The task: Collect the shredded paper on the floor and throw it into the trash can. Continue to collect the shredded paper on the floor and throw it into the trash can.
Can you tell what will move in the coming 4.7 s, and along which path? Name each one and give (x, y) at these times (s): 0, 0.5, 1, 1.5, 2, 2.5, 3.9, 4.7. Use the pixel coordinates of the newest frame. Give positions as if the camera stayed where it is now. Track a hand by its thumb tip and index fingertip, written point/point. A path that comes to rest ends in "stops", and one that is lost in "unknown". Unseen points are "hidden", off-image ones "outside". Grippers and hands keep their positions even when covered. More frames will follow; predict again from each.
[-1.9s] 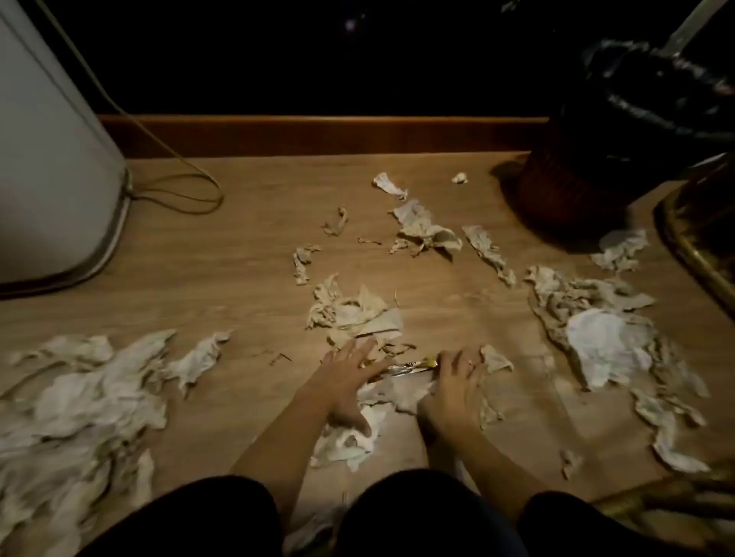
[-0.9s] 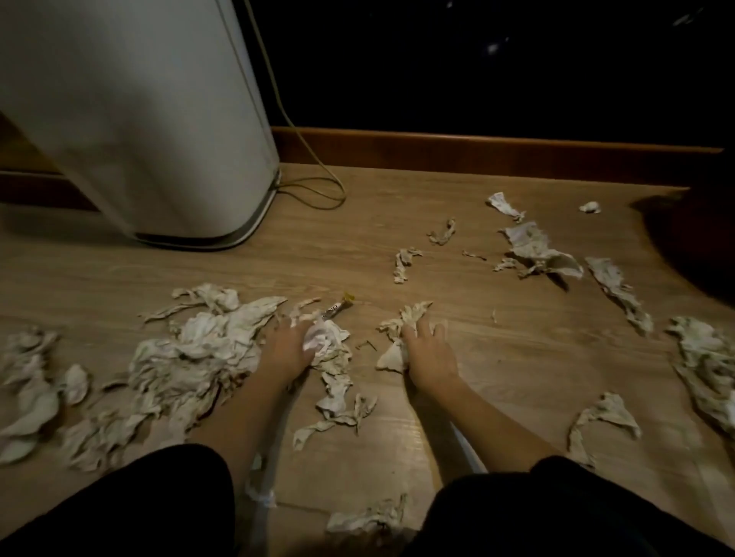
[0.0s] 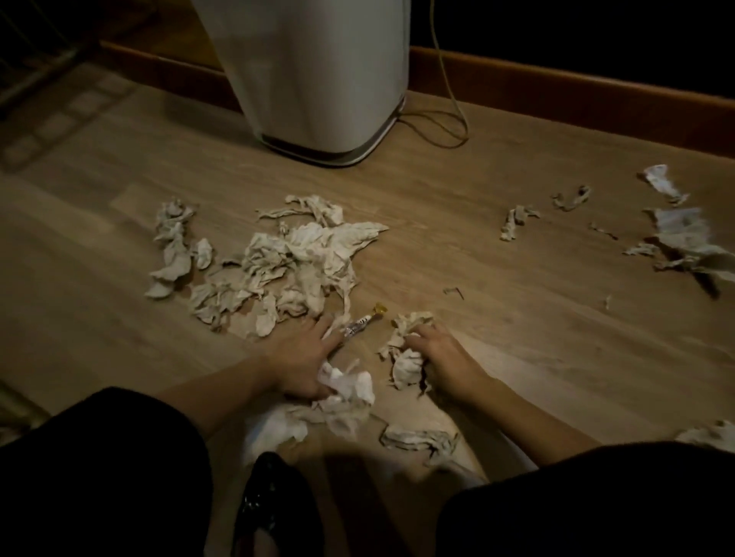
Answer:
shredded paper bunch with yellow wrapper: (373, 368) (380, 404) (314, 374) (280, 366) (322, 325) (556, 233) hidden hidden
left hand: (336, 395)/(344, 337) (345, 412)/(361, 361) (279, 320)/(289, 305) (271, 325)/(271, 313) (286, 296)/(288, 289) (520, 212)/(517, 208) outside (328, 193)/(336, 179)
right hand: (429, 361)/(408, 350) (408, 460)/(404, 411) (330, 415)/(318, 396) (295, 400)/(289, 394) (359, 367)/(347, 359) (601, 273)/(584, 254) outside (365, 211)/(373, 191)

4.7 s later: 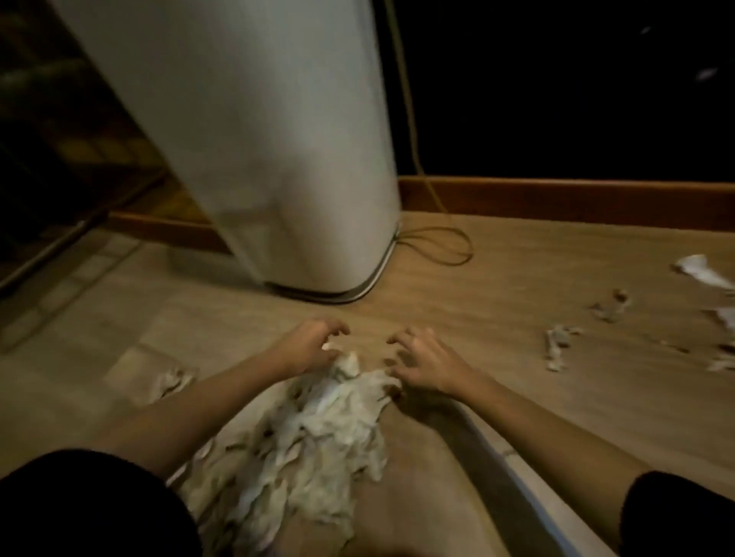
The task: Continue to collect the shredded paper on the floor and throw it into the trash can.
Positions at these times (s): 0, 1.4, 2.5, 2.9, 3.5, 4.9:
pile of beige shredded paper: (322, 436) (232, 438) (185, 459) (234, 395) (265, 406) (266, 441)
left hand: (339, 353)/(345, 332) (196, 465)/(204, 439) (158, 429)/(154, 429) (195, 405)/(195, 398) (241, 451)/(245, 423) (229, 417)/(239, 401)
right hand: (384, 368)/(389, 338) (284, 422)/(273, 396) (207, 512)/(192, 509) (294, 387)/(280, 369) (327, 400)/(318, 391) (315, 465)/(311, 455)

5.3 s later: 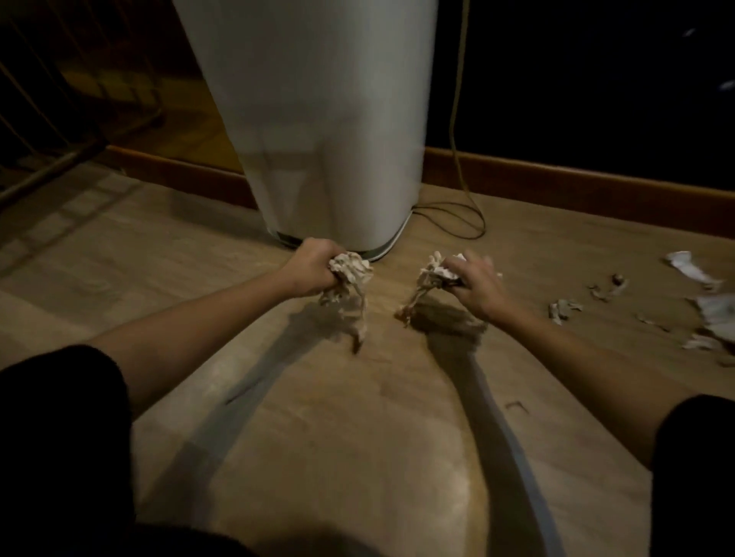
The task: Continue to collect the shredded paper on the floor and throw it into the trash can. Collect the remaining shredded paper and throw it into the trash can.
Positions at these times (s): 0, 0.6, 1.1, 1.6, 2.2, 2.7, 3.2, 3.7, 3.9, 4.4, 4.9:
pile of beige shredded paper: (385, 278) outside outside hidden hidden hidden hidden hidden hidden hidden hidden
left hand: (339, 275)/(341, 274) outside outside outside outside outside outside outside outside outside outside
right hand: (449, 282)/(441, 269) outside unknown

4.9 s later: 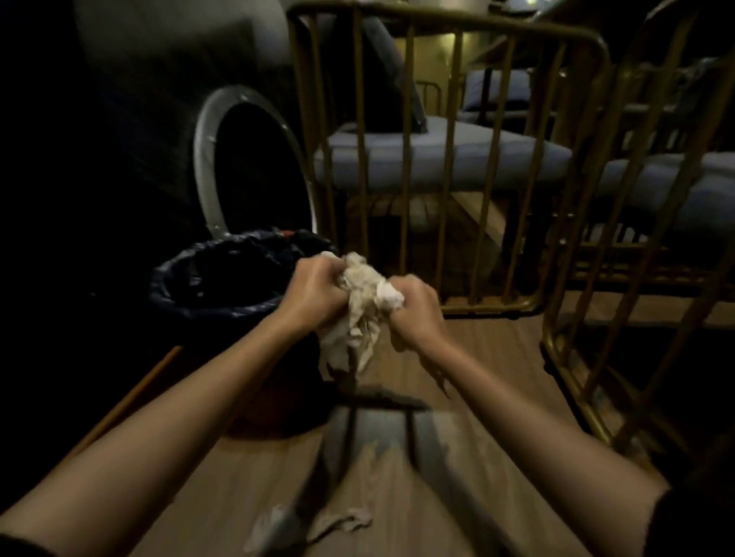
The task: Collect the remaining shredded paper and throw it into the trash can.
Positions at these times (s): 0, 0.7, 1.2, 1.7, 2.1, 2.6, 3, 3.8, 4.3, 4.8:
shredded paper pile with white tissue: (359, 301) (265, 295) hidden hidden hidden hidden hidden hidden hidden hidden
bunch of torn paper strips: outside outside outside outside (327, 548) outside outside outside (157, 515) (168, 409)
left hand: (353, 287)/(352, 283) (224, 260)/(228, 245) (458, 478)/(465, 442) outside outside/(386, 554) outside outside outside outside (116, 432)/(121, 433)
right hand: (387, 306)/(385, 310) (266, 259)/(266, 241) (508, 490)/(488, 478) outside outside (346, 499)/(335, 500) outside (169, 502)/(151, 513) (176, 517)/(162, 526) (183, 433)/(171, 439)

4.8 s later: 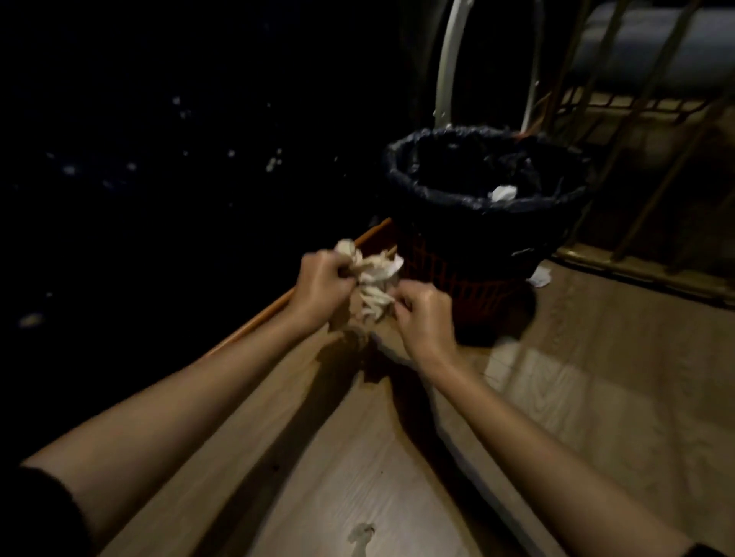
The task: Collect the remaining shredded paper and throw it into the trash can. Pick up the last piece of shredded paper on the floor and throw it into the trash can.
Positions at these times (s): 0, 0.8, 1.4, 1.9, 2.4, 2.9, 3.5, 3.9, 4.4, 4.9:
small crumpled paper scraps: outside outside outside outside outside outside (256, 503) (260, 471) (294, 464) (388, 217)
thin twisted paper scrap: hidden hidden outside outside outside outside outside (439, 539) (408, 468) (469, 198)
left hand: (349, 280)/(351, 283) (399, 226)/(414, 218) outside outside outside outside (234, 507)/(245, 499) (236, 479)/(250, 469) (287, 466)/(293, 463) (395, 213)/(395, 207)
right hand: (397, 302)/(388, 303) (451, 274)/(441, 267) outside outside outside outside outside (426, 506)/(421, 503) (396, 446)/(393, 440) (456, 208)/(449, 201)

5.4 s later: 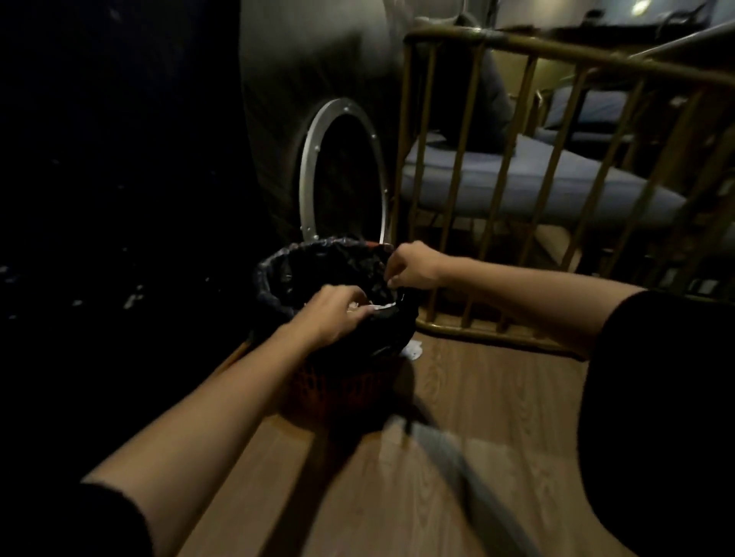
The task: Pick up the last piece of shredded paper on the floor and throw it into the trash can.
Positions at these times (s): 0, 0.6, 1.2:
left hand: (370, 307)/(364, 303) (419, 304)/(415, 279) (398, 301)/(393, 289)
right hand: (389, 283)/(388, 278) (417, 340)/(417, 322) (395, 360)/(389, 363)

